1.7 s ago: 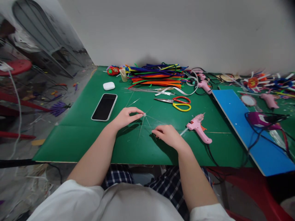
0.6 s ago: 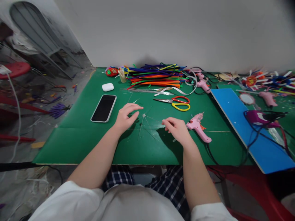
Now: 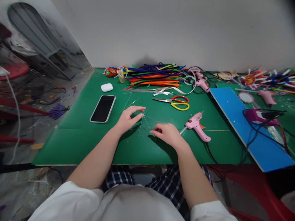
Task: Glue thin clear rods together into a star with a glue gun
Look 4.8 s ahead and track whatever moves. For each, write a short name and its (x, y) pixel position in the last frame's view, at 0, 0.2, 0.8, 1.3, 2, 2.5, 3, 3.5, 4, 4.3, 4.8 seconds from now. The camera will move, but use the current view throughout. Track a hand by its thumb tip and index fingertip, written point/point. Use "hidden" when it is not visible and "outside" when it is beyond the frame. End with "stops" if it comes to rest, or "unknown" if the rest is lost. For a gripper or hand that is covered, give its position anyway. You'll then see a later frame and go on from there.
star of thin clear rods: (143, 115) (143, 115) (144, 115) (145, 117) (145, 116) (152, 124) (155, 124) (158, 124) (161, 129) (162, 132) (162, 127)
left hand: (143, 114)/(146, 109) (143, 115)/(146, 109) (144, 116)/(144, 103) (146, 116)/(143, 98) (146, 116)/(146, 101) (154, 124)/(153, 110) (157, 122)/(160, 112) (161, 122)/(162, 114) (164, 128)/(167, 118) (165, 131)/(169, 120) (161, 125)/(167, 121)
right hand: (151, 132)/(156, 134) (151, 132)/(156, 135) (151, 131)/(155, 134) (151, 131)/(155, 135) (160, 129)/(161, 132) (176, 119)/(174, 120) (178, 125)/(176, 123) (181, 124)/(180, 118) (167, 134)/(165, 128) (167, 134)/(162, 132) (168, 131)/(162, 127)

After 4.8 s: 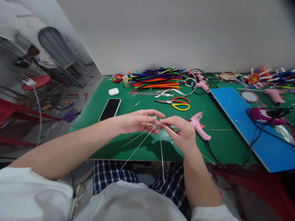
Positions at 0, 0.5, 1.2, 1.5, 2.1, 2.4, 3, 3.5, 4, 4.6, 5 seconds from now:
star of thin clear rods: (159, 122) (157, 119) (155, 124) (155, 127) (153, 122) (153, 121) (150, 119) (148, 118) (147, 109) (151, 112) (152, 113)
pink hot glue gun: (197, 123) (197, 123) (197, 123) (197, 123) (197, 123) (197, 123) (197, 123) (197, 123) (195, 121) (177, 131) (164, 132)
left hand: (157, 119)/(164, 117) (157, 123)/(157, 119) (157, 124)/(157, 129) (147, 128)/(151, 126) (151, 132)/(152, 123) (155, 128)/(153, 120) (151, 121)/(150, 117) (149, 117)/(149, 117) (147, 108)/(148, 108) (150, 112)/(152, 111) (152, 113)/(154, 112)
right hand: (164, 125)/(159, 122) (159, 120)/(158, 119) (157, 123)/(155, 123) (155, 126)/(155, 127) (153, 122)/(153, 121) (154, 120)/(154, 120) (152, 120)/(149, 117) (175, 126)/(172, 120) (194, 128)/(199, 125) (169, 140)/(169, 135) (162, 139)/(163, 134)

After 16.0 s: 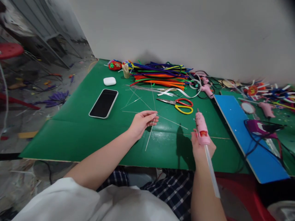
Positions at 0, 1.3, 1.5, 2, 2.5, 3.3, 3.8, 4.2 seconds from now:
star of thin clear rods: (156, 115) (187, 98) (191, 105) (193, 110) (193, 111) (192, 112) stops
pink hot glue gun: (202, 128) (187, 126) stops
left hand: (156, 114)/(157, 113) (186, 100)/(186, 87) (189, 107)/(194, 97) (193, 111)/(198, 104) (191, 111)/(199, 107) (187, 111)/(198, 107) (188, 114)/(199, 107) (187, 110)/(196, 106)
right hand: (191, 134)/(194, 131) (188, 112)/(190, 100) (193, 116)/(195, 105) (199, 117)/(198, 113) (199, 116)/(199, 115) (195, 115)/(194, 112) (195, 115)/(194, 114) (195, 114)/(193, 116)

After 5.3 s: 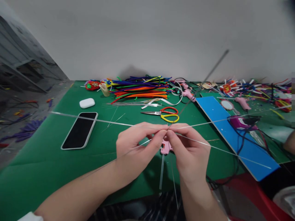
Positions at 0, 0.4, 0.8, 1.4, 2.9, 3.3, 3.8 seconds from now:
left hand: (161, 134)/(170, 130) (164, 133)/(173, 129) (160, 128)/(165, 125) (165, 126)/(164, 125) (171, 127)/(171, 128) (170, 127)/(169, 129) (166, 125)/(167, 125)
right hand: (168, 133)/(168, 131) (170, 133)/(170, 132) (167, 131)/(168, 121) (169, 131)/(168, 125) (174, 126)/(172, 127) (172, 127)/(171, 128) (177, 121)/(174, 119)

